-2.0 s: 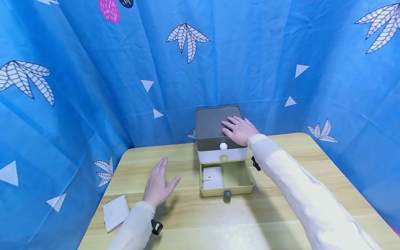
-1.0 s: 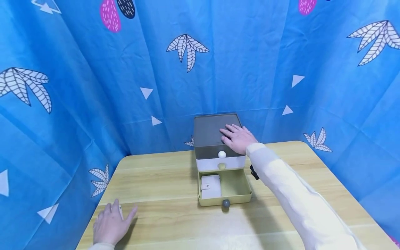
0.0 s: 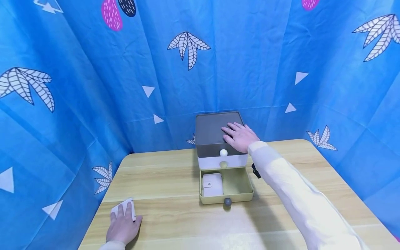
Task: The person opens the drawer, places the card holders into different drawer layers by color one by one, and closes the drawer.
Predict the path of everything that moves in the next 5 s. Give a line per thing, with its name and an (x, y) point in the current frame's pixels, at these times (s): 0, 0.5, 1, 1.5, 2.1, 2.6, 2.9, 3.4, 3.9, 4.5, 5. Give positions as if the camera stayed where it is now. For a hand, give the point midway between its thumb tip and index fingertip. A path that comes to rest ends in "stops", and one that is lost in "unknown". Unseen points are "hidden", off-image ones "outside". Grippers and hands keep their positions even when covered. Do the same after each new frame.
white card holder: (124, 211) (147, 202) (166, 198) (171, 197) (173, 198) (173, 198) (175, 197) (178, 199) (179, 199) (178, 198) (178, 193)
left hand: (132, 210) (154, 203) (173, 199) (175, 198) (168, 196) (169, 197) (170, 194) (174, 195) (175, 198) (172, 197) (171, 192)

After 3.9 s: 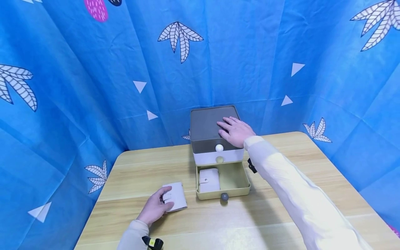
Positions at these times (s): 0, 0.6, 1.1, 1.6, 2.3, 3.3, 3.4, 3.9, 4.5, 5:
white card holder: (174, 197) (173, 196) (172, 191) (178, 186) (195, 180) (218, 178) (220, 178) (224, 178) (230, 178) (234, 178)
left hand: (170, 196) (168, 194) (166, 190) (172, 185) (189, 181) (213, 178) (215, 177) (219, 176) (225, 175) (230, 177)

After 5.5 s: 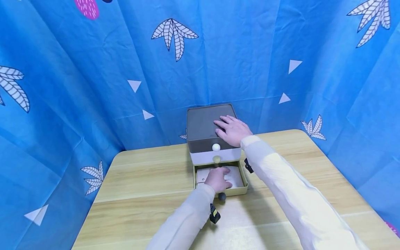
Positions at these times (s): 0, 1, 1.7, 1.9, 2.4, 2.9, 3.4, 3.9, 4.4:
left hand: (229, 178) (227, 177) (219, 174) (217, 176) (215, 184) (218, 198) (221, 202) stops

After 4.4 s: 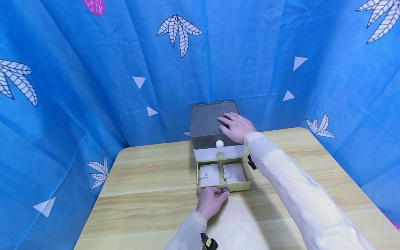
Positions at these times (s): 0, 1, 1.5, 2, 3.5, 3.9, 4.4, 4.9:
green drawer with gray knob: (223, 176) (222, 172) (221, 170) (220, 168) (219, 164) stops
left hand: (225, 196) (222, 191) (221, 186) (219, 182) (219, 171) (218, 170) (219, 171) (216, 175)

